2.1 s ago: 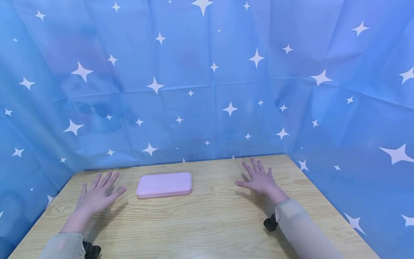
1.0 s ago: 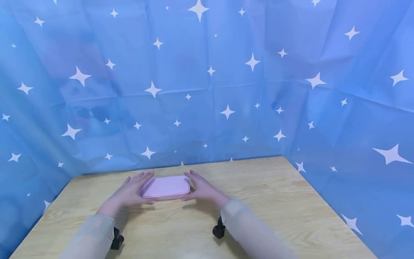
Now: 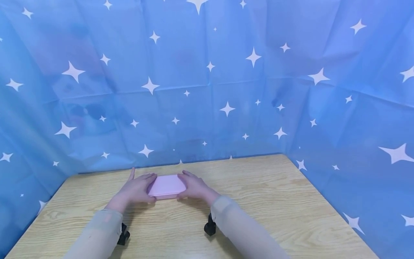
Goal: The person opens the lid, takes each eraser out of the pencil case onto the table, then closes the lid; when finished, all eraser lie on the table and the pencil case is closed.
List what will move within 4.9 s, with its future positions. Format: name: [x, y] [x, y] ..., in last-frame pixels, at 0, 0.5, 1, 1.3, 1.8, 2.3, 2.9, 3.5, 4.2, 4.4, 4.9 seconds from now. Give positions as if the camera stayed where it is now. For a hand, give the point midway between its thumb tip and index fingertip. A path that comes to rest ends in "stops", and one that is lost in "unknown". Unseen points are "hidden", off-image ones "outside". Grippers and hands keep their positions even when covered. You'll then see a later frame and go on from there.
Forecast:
left hand: [160, 187] [163, 187] [164, 188] [163, 188] [161, 189] [161, 189] [161, 185] [146, 184] [151, 174] [150, 169] [145, 161]
right hand: [182, 185] [184, 186] [183, 186] [184, 185] [184, 186] [184, 186] [184, 179] [189, 168] [190, 172] [190, 177] [190, 183]

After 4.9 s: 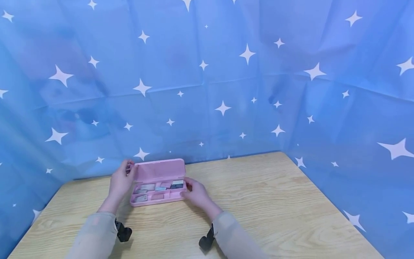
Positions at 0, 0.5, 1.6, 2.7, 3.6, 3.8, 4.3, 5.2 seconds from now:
left hand: [140, 164] [143, 172] [144, 194] [145, 195] unknown

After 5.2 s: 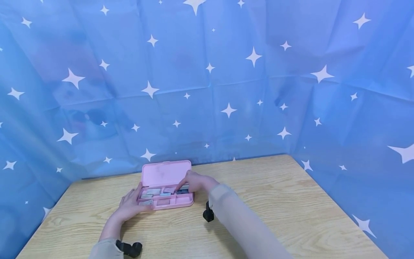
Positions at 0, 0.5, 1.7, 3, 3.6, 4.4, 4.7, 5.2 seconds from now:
dark blue eraser: [183, 191] [182, 191] [184, 185] [208, 176] [210, 176] [209, 180] stops
right hand: [189, 191] [189, 191] [190, 185] [214, 176] [216, 176] [215, 180] stops

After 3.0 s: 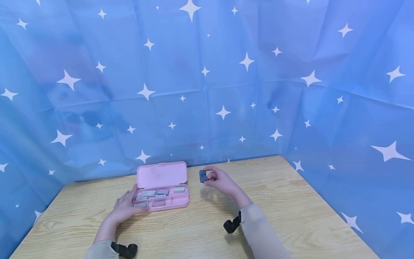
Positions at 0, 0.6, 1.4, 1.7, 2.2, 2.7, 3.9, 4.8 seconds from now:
right hand: [209, 176] [211, 177] [210, 181] [208, 181] [208, 182] [208, 183] [188, 182] [184, 189]

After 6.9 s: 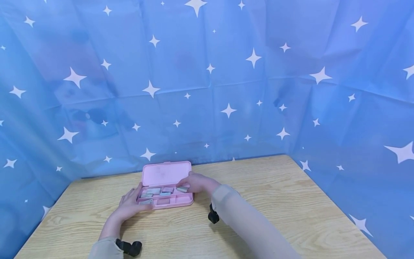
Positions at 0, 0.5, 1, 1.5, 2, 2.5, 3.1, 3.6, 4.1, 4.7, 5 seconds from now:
pale green eraser: [182, 189] [183, 186] [188, 175] [197, 173] [204, 172] [210, 173] [215, 174] [218, 175] [219, 178] stops
right hand: [187, 189] [187, 185] [192, 176] [201, 173] [208, 173] [213, 173] [219, 174] [222, 177] stops

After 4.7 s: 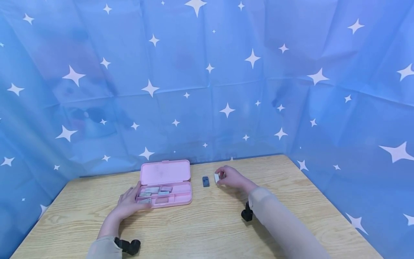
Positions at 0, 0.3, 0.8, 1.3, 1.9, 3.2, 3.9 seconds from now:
right hand: [221, 179] [221, 179] [220, 180] [220, 180] [219, 176] [179, 182] [173, 186]

